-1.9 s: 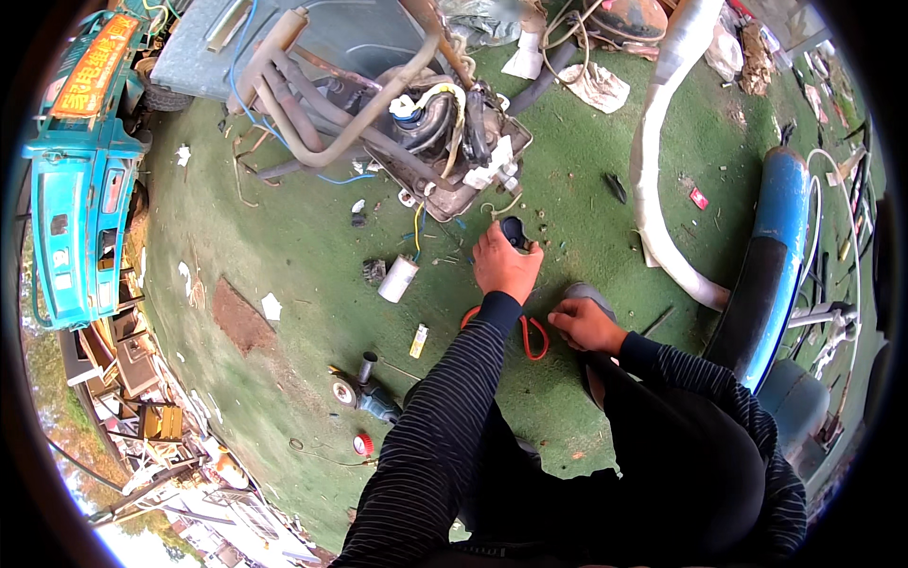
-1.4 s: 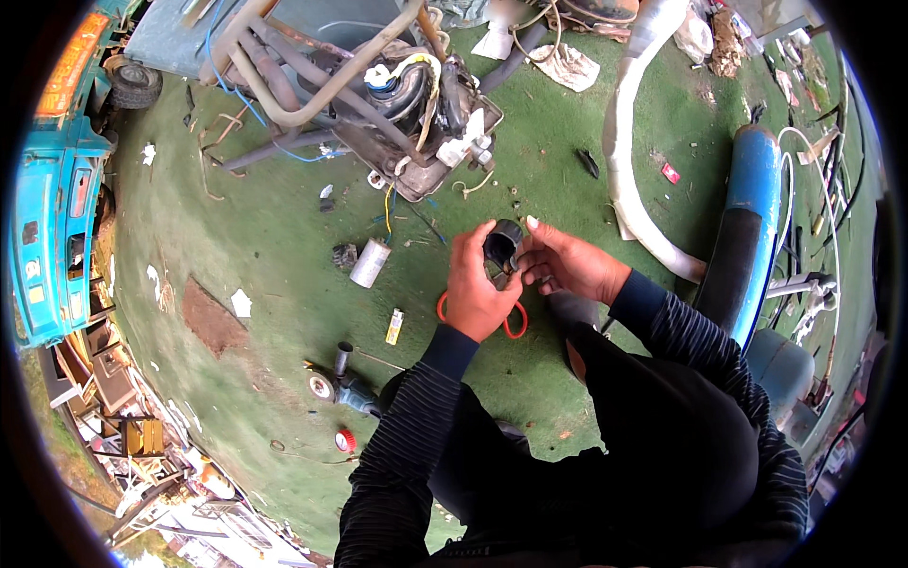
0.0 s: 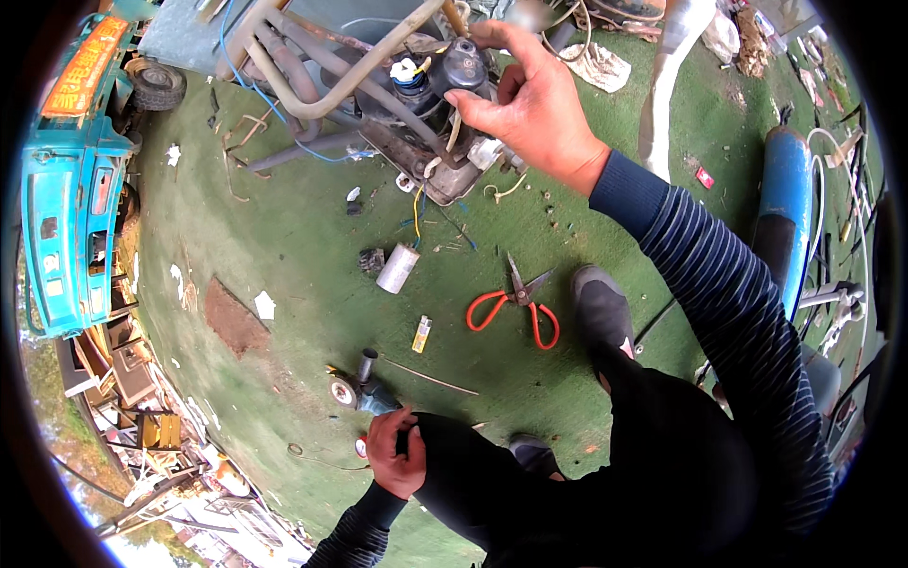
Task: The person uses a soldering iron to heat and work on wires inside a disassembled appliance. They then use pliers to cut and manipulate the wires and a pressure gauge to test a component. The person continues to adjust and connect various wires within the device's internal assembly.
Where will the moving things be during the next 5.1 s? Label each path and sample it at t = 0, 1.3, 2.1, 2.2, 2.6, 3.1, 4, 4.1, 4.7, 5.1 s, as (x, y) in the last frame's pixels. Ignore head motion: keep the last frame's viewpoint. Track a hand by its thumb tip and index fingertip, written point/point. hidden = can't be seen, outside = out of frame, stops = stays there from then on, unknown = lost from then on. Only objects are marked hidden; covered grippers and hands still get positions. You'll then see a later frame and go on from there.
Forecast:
black plastic terminal cap: (463, 67) (620, 195) (411, 62) (409, 61) (404, 65) (405, 62) (404, 63) (401, 65) (448, 40) (447, 46)
left hand: (408, 433)/(406, 411) (460, 378)/(467, 339) (426, 429)/(411, 398) (427, 430)/(412, 399) (430, 435)/(412, 405) (427, 439)/(410, 410) (427, 439)/(412, 410) (429, 437)/(413, 408) (507, 419)/(489, 378) (500, 421)/(482, 382)
right hand: (460, 105)/(478, 44) (624, 223)/(633, 176) (422, 93)/(428, 39) (418, 90)/(425, 39) (415, 88)/(413, 36) (413, 87)/(435, 28) (414, 89)/(417, 34) (410, 88)/(416, 31) (433, 68)/(433, 14) (427, 70)/(435, 20)

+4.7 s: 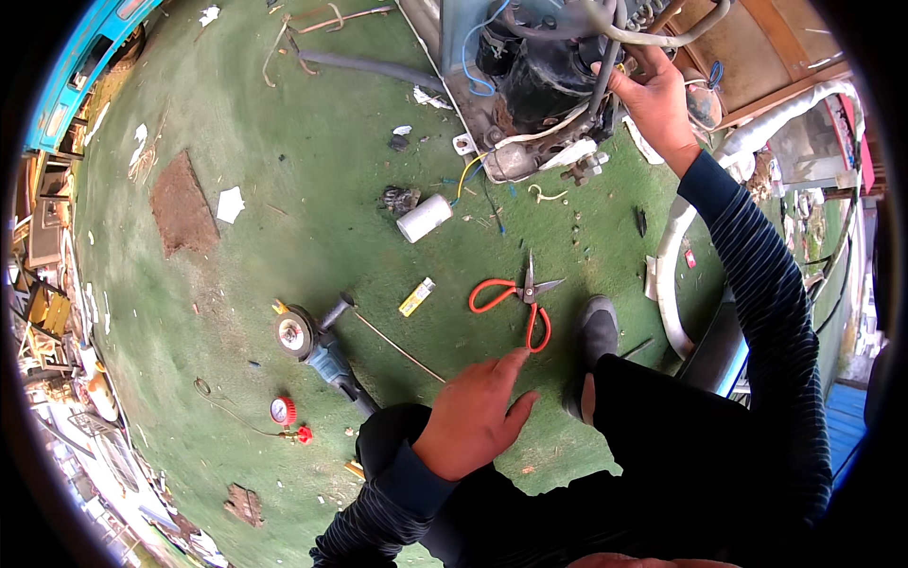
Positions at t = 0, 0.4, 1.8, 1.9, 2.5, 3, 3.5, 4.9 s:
black plastic terminal cap: (624, 60) (626, 63) (620, 60) (614, 65) (572, 47) (574, 52) (583, 52) (595, 49)
white-sleeved wire harness: (556, 128) (556, 128) (556, 128) (556, 128) (574, 105) (580, 111) (607, 67) (655, 109)
left hand: (532, 397)/(523, 350) (526, 398)/(515, 352) (519, 373)/(507, 334) (502, 338)/(490, 304) (550, 78)/(542, 47) (549, 76)/(541, 49) (561, 78)/(550, 49) (562, 64)/(562, 46)
right hand: (599, 68)/(615, 35) (597, 66)/(616, 40) (590, 70)/(611, 42) (598, 78)/(617, 50) (612, 77)/(612, 62) (607, 68)/(607, 56) (603, 91)/(606, 51) (599, 77)/(620, 50)

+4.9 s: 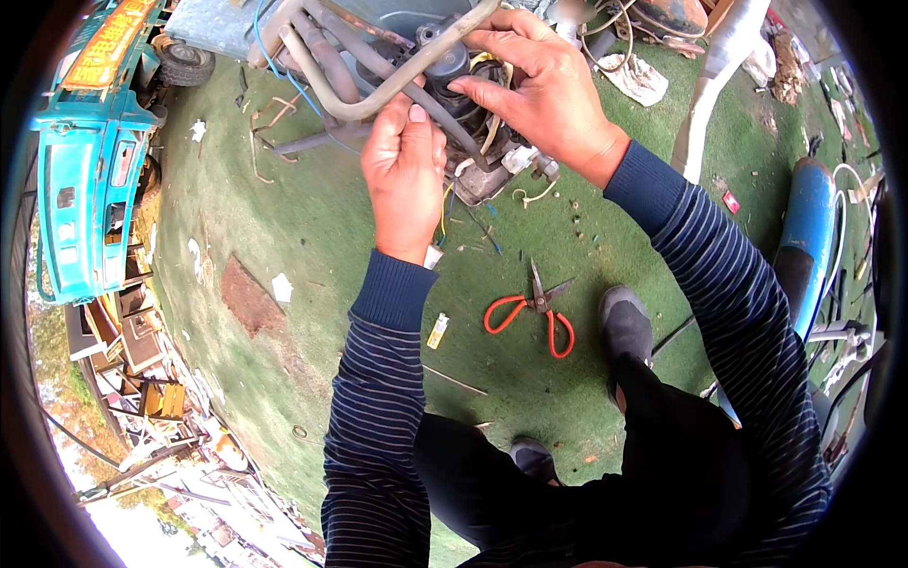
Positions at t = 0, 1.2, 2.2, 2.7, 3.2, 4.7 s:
white-sleeved wire harness: (498, 116) (498, 116) (498, 116) (498, 116) (501, 104) (471, 160)
left hand: (418, 107)/(419, 77) (421, 96)/(419, 65) (421, 103)/(412, 68) (438, 104)/(417, 60) (426, 108)/(433, 68) (431, 123)/(429, 82)
right hand: (464, 93)/(471, 43) (448, 84)/(486, 28) (444, 87)/(480, 36) (466, 102)/(491, 50) (507, 78)/(492, 47) (580, 177)/(578, 169)

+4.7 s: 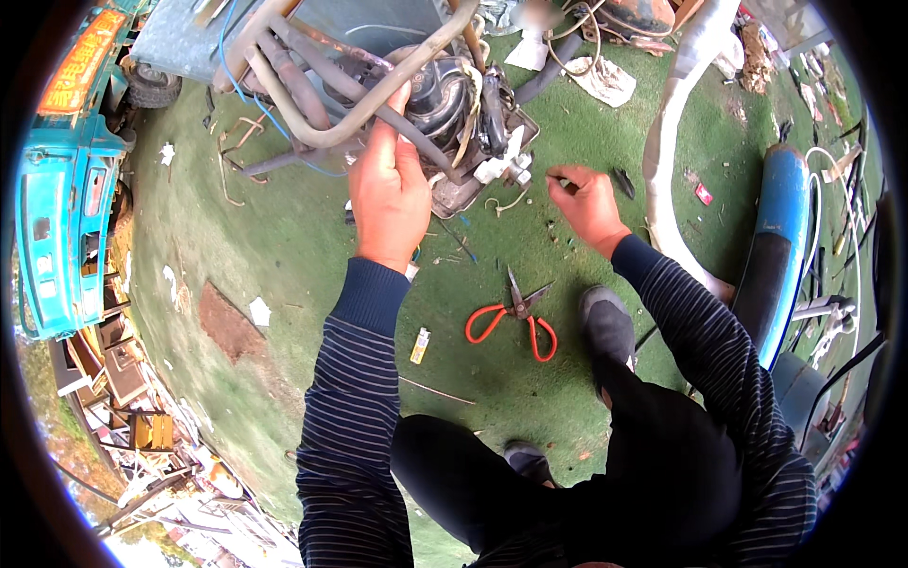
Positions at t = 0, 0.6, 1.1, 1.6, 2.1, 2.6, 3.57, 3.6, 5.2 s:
blue angle grinder: hidden (362, 419) (362, 419) (362, 419) (362, 419) (362, 419) (362, 419) (362, 419) (379, 400)
left hand: (401, 140)/(398, 97) (511, 305)/(512, 286) (508, 317)/(511, 298) (500, 319)/(502, 299) (499, 318)/(502, 298) (493, 322)/(496, 305) (531, 335)/(519, 314) (530, 335)/(520, 314) (415, 401)/(407, 408)
right hand: (552, 182)/(549, 175) (431, 67)/(434, 59) (422, 62)/(427, 53) (439, 69)/(437, 63) (441, 64)/(440, 61) (420, 60)/(440, 54) (433, 50)/(429, 50) (430, 52)/(426, 52) unknown

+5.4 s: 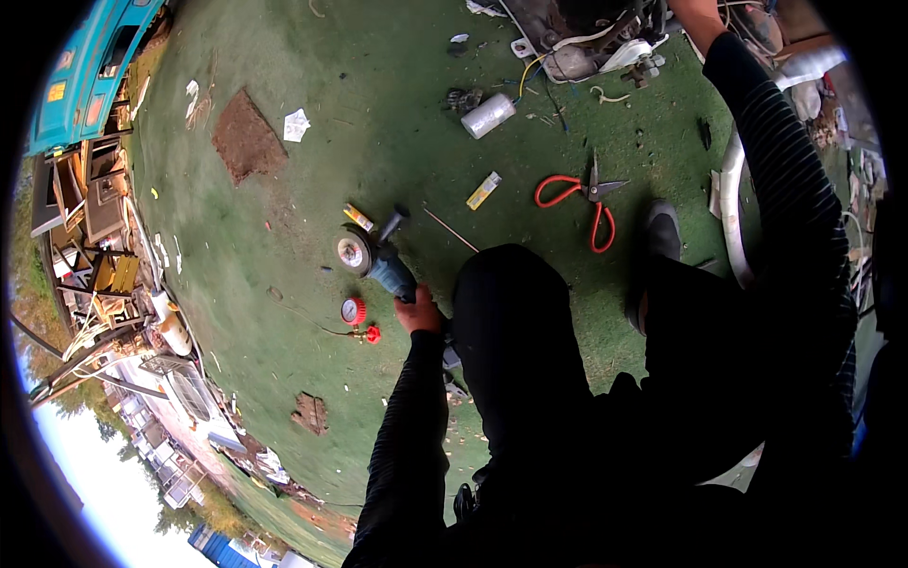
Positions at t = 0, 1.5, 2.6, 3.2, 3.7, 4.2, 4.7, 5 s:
silver cylindrical capacitor: (488, 115) (488, 115) (488, 115) (488, 115) (533, 78) (521, 81) (557, 80) (524, 82)
blue angle grinder: (387, 270) (372, 398) (373, 406) (373, 406) hidden hidden hidden hidden
white-sleeved wire harness: (589, 35) (589, 35) (622, 16) (639, 23) (669, 32) (684, 28) (688, 25) (703, 33)
left hand: (420, 283)/(413, 290) (409, 374)/(388, 363) (411, 308)/(415, 297) (412, 324)/(414, 313) (521, 58)/(515, 44) (519, 54)/(523, 63) (554, 50)/(573, 68) (517, 48)/(537, 56)
right hand: outside outside (643, 11)/(643, 10) outside/(641, 2) (676, 49)/(671, 52) (689, 30)/(689, 42) (690, 31)/(684, 36) (698, 37)/(688, 46)

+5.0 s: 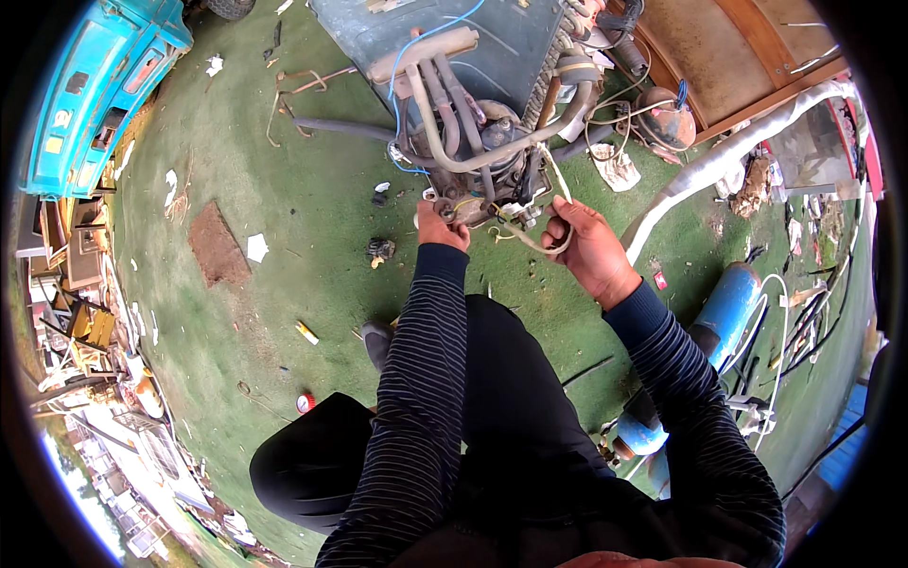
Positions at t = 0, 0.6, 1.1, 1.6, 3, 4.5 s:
silver cylindrical capacitor: (444, 212) (415, 187) (474, 206) (536, 229) (496, 261) hidden
white-sleeved wire harness: (565, 193) (552, 164) (552, 164) (554, 172) (568, 202) (541, 188)
left hand: (426, 200)/(443, 204) (438, 178)/(430, 181) (429, 174)/(437, 172) (521, 229)/(536, 251) (521, 241)/(528, 253) (351, 226)/(346, 227)
right hand: (558, 200)/(547, 211) (567, 184)/(576, 156) (527, 148)/(532, 142) (572, 261)/(571, 258) (545, 312)/(554, 313) (594, 293)/(595, 282)

